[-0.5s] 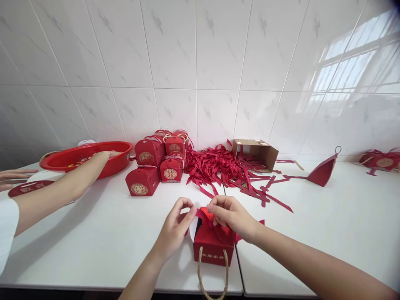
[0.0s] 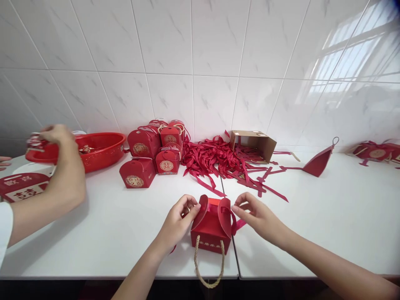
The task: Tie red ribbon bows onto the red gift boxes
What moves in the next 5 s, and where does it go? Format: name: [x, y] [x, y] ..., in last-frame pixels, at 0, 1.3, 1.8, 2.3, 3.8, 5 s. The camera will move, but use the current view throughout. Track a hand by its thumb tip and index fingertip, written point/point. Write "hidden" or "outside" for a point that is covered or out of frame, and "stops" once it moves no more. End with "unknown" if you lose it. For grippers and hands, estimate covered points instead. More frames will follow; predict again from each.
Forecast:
red satin ribbon: [229, 217] [213, 212] [223, 212] [223, 212] [214, 212] [210, 208]
left hand: [200, 203]/[198, 209] [201, 205]/[193, 216] [201, 206]/[190, 215] [197, 204]/[186, 214] [171, 214]/[164, 214] [170, 209]/[175, 201]
right hand: [233, 205]/[238, 208] [226, 215]/[234, 220] [235, 215]/[233, 218] [249, 224]/[244, 226] [272, 225]/[273, 235] [254, 201]/[256, 197]

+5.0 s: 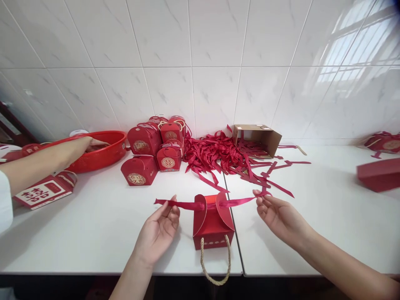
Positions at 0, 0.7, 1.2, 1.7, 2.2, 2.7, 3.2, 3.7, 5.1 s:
red gift box with rope handles: [213, 223] [214, 229] [221, 235] [223, 239] [219, 236] [217, 233] [224, 223] [226, 225] [228, 232]
red satin ribbon: [212, 205] [225, 201] [231, 203] [233, 206] [226, 167] [213, 176] [223, 211] [225, 212] [224, 209]
left hand: [171, 207]/[176, 199] [175, 158]/[179, 160] [203, 144]/[201, 140] [205, 131]/[209, 130] [224, 169]/[224, 143] [209, 160]/[215, 154] [150, 204]/[153, 201] [211, 211]/[206, 207] [217, 212]/[229, 210]
right hand: [258, 198]/[260, 193] [278, 149]/[276, 156] [264, 129]/[257, 131] [258, 127]/[257, 137] [233, 158]/[222, 165] [235, 178]/[217, 178] unknown

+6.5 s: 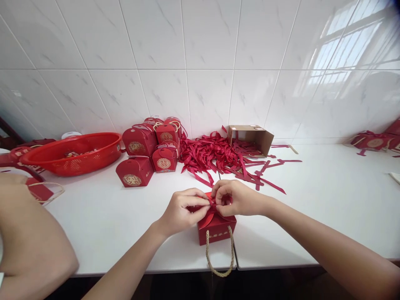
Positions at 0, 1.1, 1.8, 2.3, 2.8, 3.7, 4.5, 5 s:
red gift box with rope handles: [216, 222] [216, 220] [218, 221] [261, 228] [326, 185] [325, 156] hidden hidden
red satin ribbon: [212, 204] [214, 207] [218, 210] [257, 211] [328, 172] [330, 147] hidden hidden
red gift box with gold emblem: [134, 172] [134, 172] [134, 172] [134, 172] [134, 172] [134, 172] [132, 170] [154, 182]
red satin ribbon: [202, 181] [202, 181] [202, 181] [202, 181] [207, 182] [214, 171] hidden hidden
left hand: [205, 206]/[212, 210] [204, 199]/[194, 210] [203, 205]/[194, 216] [206, 197]/[213, 186] [204, 187]/[207, 185] [217, 197]/[222, 196] [153, 172]/[134, 162] [160, 184]/[141, 171]
right hand: [222, 212]/[224, 212] [233, 214]/[238, 212] [233, 223]/[236, 214] [278, 247]/[249, 203] [327, 184]/[331, 174] [242, 172]/[244, 177] unknown

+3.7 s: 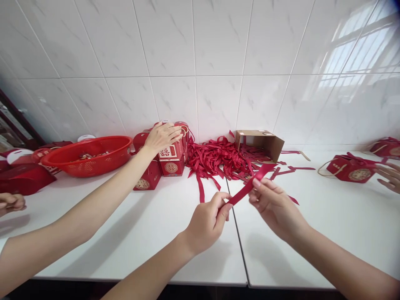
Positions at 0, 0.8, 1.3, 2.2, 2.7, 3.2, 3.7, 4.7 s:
red gift box with gold emblem: [147, 178] [142, 173] [162, 186] [222, 239] [222, 240] [223, 242] [222, 242] [226, 241]
left hand: [227, 206]/[232, 205] [162, 176]/[144, 166] [168, 188]/[150, 174] [212, 238]/[215, 193] [228, 217]/[231, 222] [226, 221]/[233, 223] [218, 204]/[222, 212] [204, 219]/[201, 210]

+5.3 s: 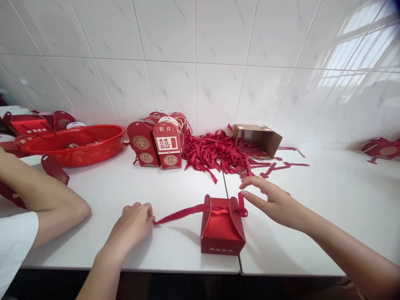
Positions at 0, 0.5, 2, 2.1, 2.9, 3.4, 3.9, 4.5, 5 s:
red gift box with gold emblem: [223, 227] [222, 228] [221, 228] [222, 228] [221, 227] [221, 227] [221, 228] [226, 235] [234, 254]
red satin ribbon: [200, 208] [225, 211] [225, 212] [225, 212] [226, 215] [224, 211] [224, 208] [232, 213] [237, 220]
left hand: [160, 211]/[157, 218] [208, 206]/[201, 216] [190, 210]/[197, 219] [190, 212]/[199, 217] [190, 218]/[198, 220] [195, 238]/[201, 241] [176, 204]/[180, 190] [183, 164]/[187, 158] [202, 133]/[207, 128]
right hand: [242, 192]/[240, 193] [245, 223]/[247, 215] [252, 208]/[258, 216] [251, 205]/[258, 214] [253, 212]/[254, 215] [251, 244]/[250, 249] [266, 200]/[265, 191] [291, 165]/[288, 168] [274, 136]/[263, 150]

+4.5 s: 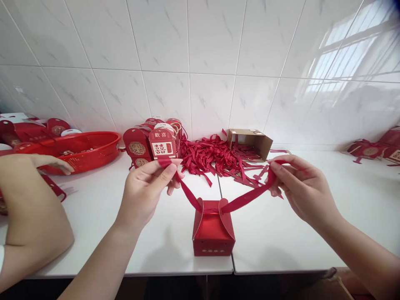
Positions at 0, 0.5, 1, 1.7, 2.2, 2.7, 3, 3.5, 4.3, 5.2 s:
red gift box with gold emblem: [213, 229] [216, 242] [215, 247] [216, 244] [214, 240] [214, 229] [214, 230] [213, 230] [215, 228] [216, 227]
red satin ribbon: [220, 210] [221, 214] [221, 217] [220, 164] [211, 174] [215, 215] stops
left hand: [176, 167]/[179, 162] [191, 140]/[196, 135] [195, 130]/[200, 131] [222, 169]/[214, 130] [208, 162]/[214, 146] [146, 213]/[153, 204] [188, 212]/[187, 206] [203, 216]/[201, 203] [205, 214]/[200, 203] [185, 205]/[189, 208]
right hand: [272, 166]/[271, 169] [253, 141]/[246, 153] [256, 131]/[245, 143] [226, 167]/[214, 163] [236, 176]/[216, 173] [290, 215]/[290, 219] [253, 212]/[243, 200] [221, 234]/[216, 208] [228, 219]/[225, 209] [239, 218]/[246, 228]

